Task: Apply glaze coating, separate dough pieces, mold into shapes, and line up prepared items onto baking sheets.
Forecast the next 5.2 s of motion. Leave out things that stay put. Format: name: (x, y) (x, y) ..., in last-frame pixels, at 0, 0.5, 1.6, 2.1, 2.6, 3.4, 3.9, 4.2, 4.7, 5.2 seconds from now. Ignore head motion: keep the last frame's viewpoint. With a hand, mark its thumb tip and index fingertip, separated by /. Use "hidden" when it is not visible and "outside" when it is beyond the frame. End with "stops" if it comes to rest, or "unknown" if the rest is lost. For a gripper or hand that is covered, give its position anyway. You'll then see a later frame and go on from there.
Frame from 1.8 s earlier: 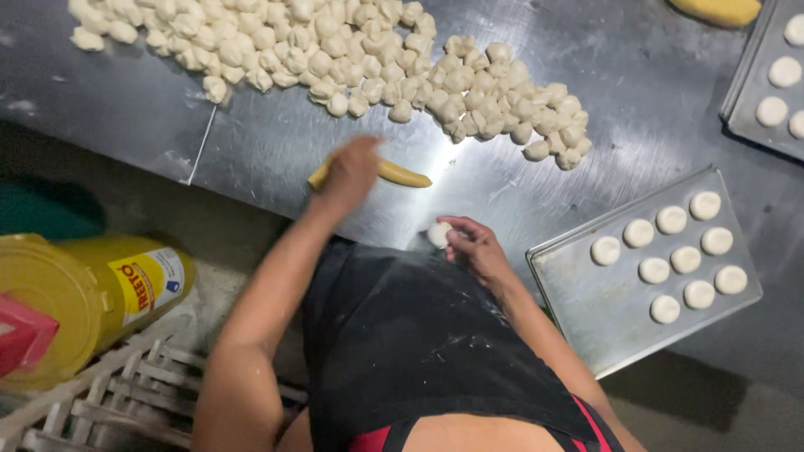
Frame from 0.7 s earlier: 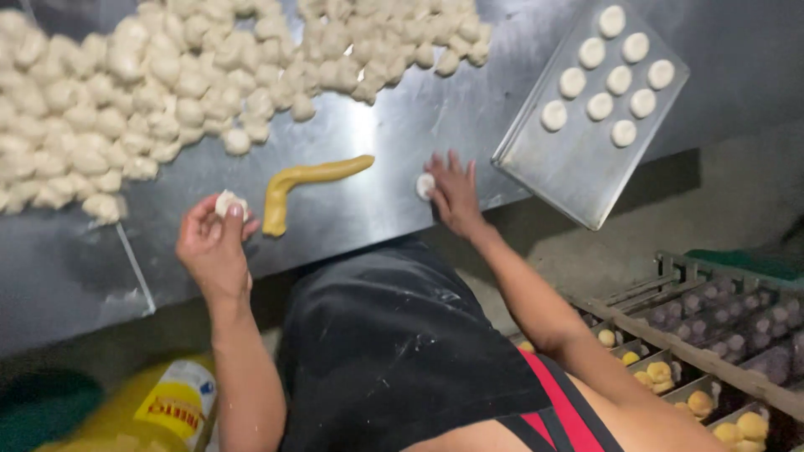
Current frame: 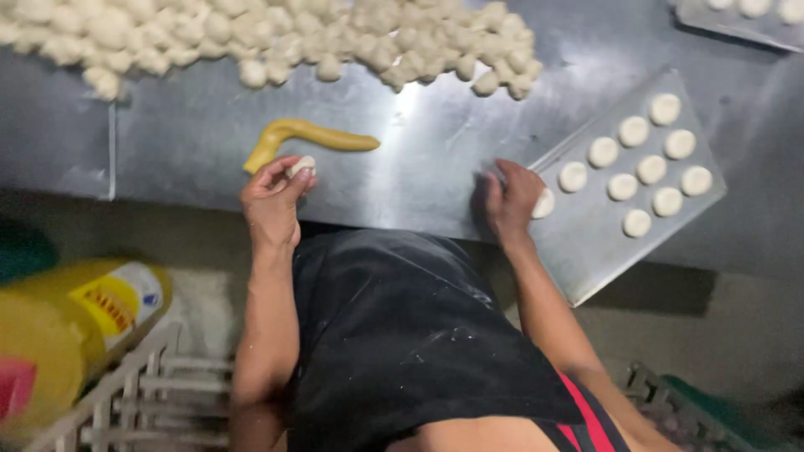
white dough piece: (301, 167) (205, 252) (262, 155) (386, 173) (415, 199) (444, 188) (438, 191) (535, 223) (587, 216) (627, 217)
white dough piece: hidden hidden hidden hidden hidden (237, 124) (273, 136) (331, 158) (374, 189) (304, 227)
yellow filling rope: (303, 131) (258, 137) hidden (297, 135) (297, 135) (297, 135) (297, 135) (297, 135) (297, 135) (320, 136)
left hand: (304, 173)/(295, 158) (193, 255)/(184, 250) (209, 164)/(223, 140) (374, 167)/(382, 158) (408, 189)/(425, 163) (235, 136)/(223, 119) (273, 154)/(249, 110) (336, 172)/(325, 146) (373, 194)/(368, 176) (308, 232)/(292, 213)
right hand: (489, 173)/(497, 160) (338, 154)/(334, 147) (215, 155)/(221, 127) (383, 180)/(374, 160) (417, 197)/(418, 177) (454, 150)/(465, 151) (437, 192)/(448, 159) (535, 231)/(545, 220) (579, 213)/(588, 207) (376, 168)/(377, 147)

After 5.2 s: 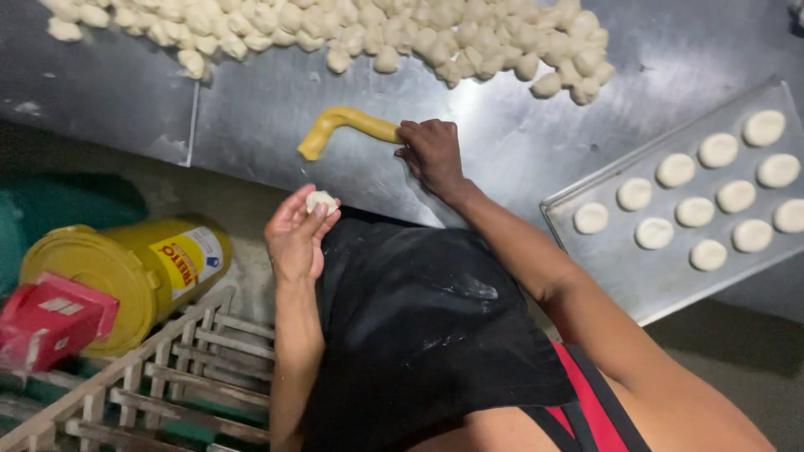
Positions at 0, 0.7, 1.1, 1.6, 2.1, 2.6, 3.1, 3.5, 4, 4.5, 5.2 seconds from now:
white dough piece: (322, 202) (381, 127) (459, 182) (528, 212) (492, 230) (499, 207) (506, 194) (534, 254) (592, 240) stops
white dough piece: hidden hidden hidden hidden hidden (429, 139) (339, 155) (374, 174) (381, 179) (283, 189) (288, 130)
yellow filling rope: (345, 116) (348, 134) (348, 134) (348, 134) (348, 134) (348, 134) (348, 134) (348, 134) (348, 134) (306, 136) (269, 146)
small yellow filling piece: hidden (435, 152) (460, 179) hidden hidden hidden hidden hidden hidden hidden hidden
left hand: (325, 207)/(313, 187) (385, 140)/(387, 122) (452, 188)/(466, 167) (517, 214)/(531, 201) (465, 178)/(483, 163) (427, 145)/(429, 135) (338, 158)/(335, 132) (378, 176)/(382, 159) (382, 181)/(384, 165) (273, 192)/(271, 176) (276, 152)/(265, 118)
right hand: (397, 153)/(400, 132) (436, 168)/(439, 144) (465, 189)/(469, 172) (525, 213)/(536, 199) (493, 227)/(496, 214) (500, 201)/(508, 202) (505, 145)/(550, 119) (528, 257)/(536, 248) (562, 199)/(578, 190) (327, 155)/(333, 108) (357, 168)/(357, 129)

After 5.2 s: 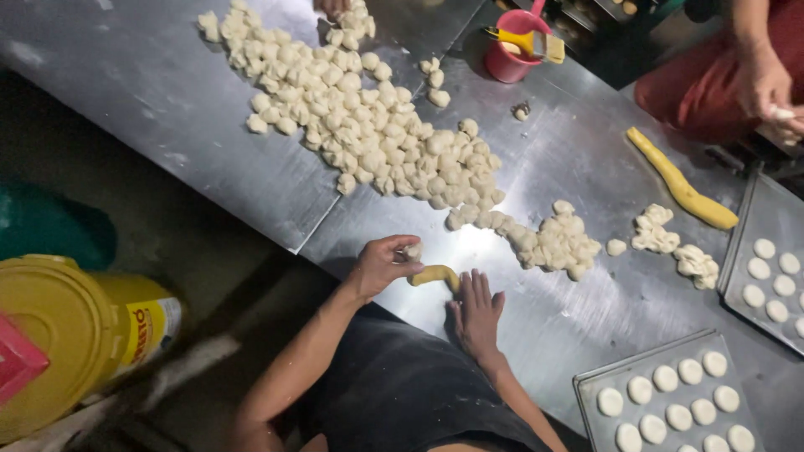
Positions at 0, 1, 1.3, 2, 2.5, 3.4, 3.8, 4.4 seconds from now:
white dough piece: (411, 252) (416, 268) (465, 262) (504, 308) (480, 320) (518, 310) (513, 330) outside
white dough piece: hidden hidden hidden hidden hidden (435, 152) (435, 209) (511, 276)
yellow filling rope: (440, 272) (433, 253) (417, 260) stops
small yellow filling piece: hidden hidden (522, 282) (518, 307) hidden hidden hidden hidden
left hand: (420, 272)/(421, 245) (426, 276)/(423, 268) (469, 259)/(469, 258) (510, 298)/(514, 291) (487, 310)/(498, 295) (435, 154)/(434, 150) (435, 207)/(432, 187) (514, 281)/(516, 263)
right hand: (455, 303)/(470, 276) (496, 296)/(488, 287) (522, 295)/(523, 277) (518, 320)/(530, 293) (491, 330)/(492, 312) (533, 300)/(535, 300) (529, 296)/(564, 291) outside

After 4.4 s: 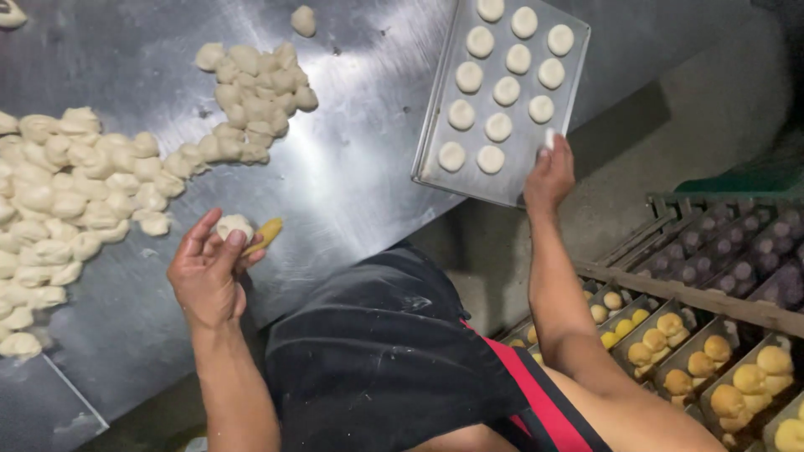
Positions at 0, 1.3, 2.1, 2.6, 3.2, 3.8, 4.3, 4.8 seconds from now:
white dough piece: (549, 139) (492, 146) stops
white dough piece: (234, 230) (90, 346) (250, 233) (264, 226) (265, 278) (281, 248) (328, 239) (461, 203)
small yellow filling piece: hidden (243, 207) (257, 221) hidden hidden hidden hidden hidden
left hand: (238, 233)/(221, 212) (115, 328)/(109, 320) (254, 231)/(251, 214) (275, 221)/(272, 219) (205, 278)/(185, 256) (137, 338)/(125, 324) (231, 292)/(227, 281) (335, 206)/(328, 200)
right hand: (537, 151)/(545, 139) (246, 220)/(236, 203) (268, 222)/(261, 210) (279, 215)/(266, 212) (273, 264)/(270, 257) (254, 209)/(239, 171) (337, 248)/(330, 234) (443, 221)/(458, 202)

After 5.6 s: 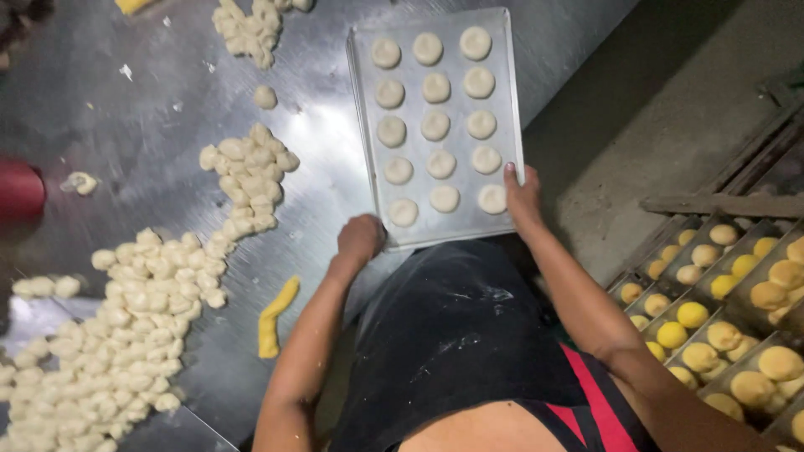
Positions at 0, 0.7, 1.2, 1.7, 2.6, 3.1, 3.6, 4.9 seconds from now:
metal baking tray: (436, 128) (467, 94) stops
left hand: (378, 229)/(377, 232) (446, 116)/(410, 68) (459, 112)/(433, 63) (436, 155)/(425, 112) (452, 188)/(428, 145) (460, 206)/(433, 163) (467, 208)/(452, 158) (477, 166)/(452, 130)
right hand: (510, 164)/(515, 165) (458, 103)/(477, 58) (452, 142)/(457, 103) (431, 144)/(441, 104) (454, 168)/(455, 137) (485, 151)/(489, 123) (471, 180)/(477, 148) (476, 137)/(478, 102)

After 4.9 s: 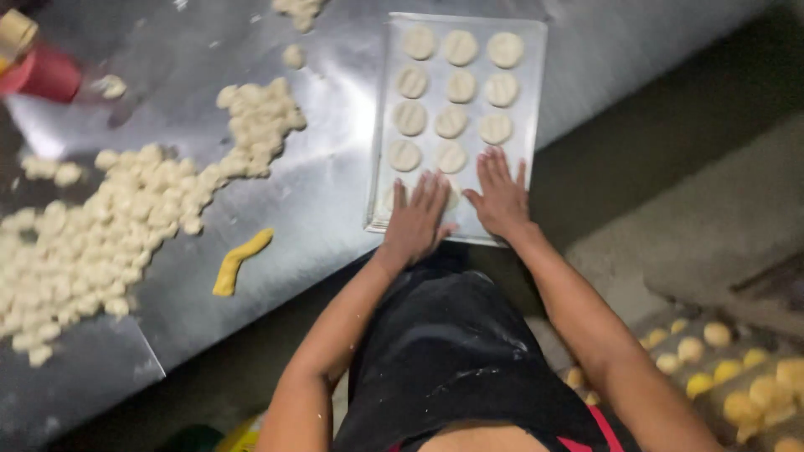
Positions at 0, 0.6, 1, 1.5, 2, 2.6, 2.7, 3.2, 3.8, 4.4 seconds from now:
small metal blade: (103, 85) (103, 85) (103, 85) (130, 60) (331, 84) outside outside (496, 58) (514, 64) outside
left hand: (452, 222)/(438, 176) (394, 202)/(384, 167) (162, 80)/(155, 70) (171, 57)/(173, 59) (364, 106)/(368, 101) (484, 64)/(479, 58) (491, 56)/(486, 50) (469, 97)/(464, 96) (480, 120)/(477, 114) (529, 48)/(523, 49)
right hand: (465, 191)/(482, 156) (455, 184)/(473, 148) (481, 295)/(509, 288) (463, 375)/(474, 376) (514, 297)/(521, 293) (588, 313)/(585, 314) (594, 308)/(590, 307) (598, 278)/(597, 277) (591, 281)/(589, 273) (632, 270)/(631, 271)

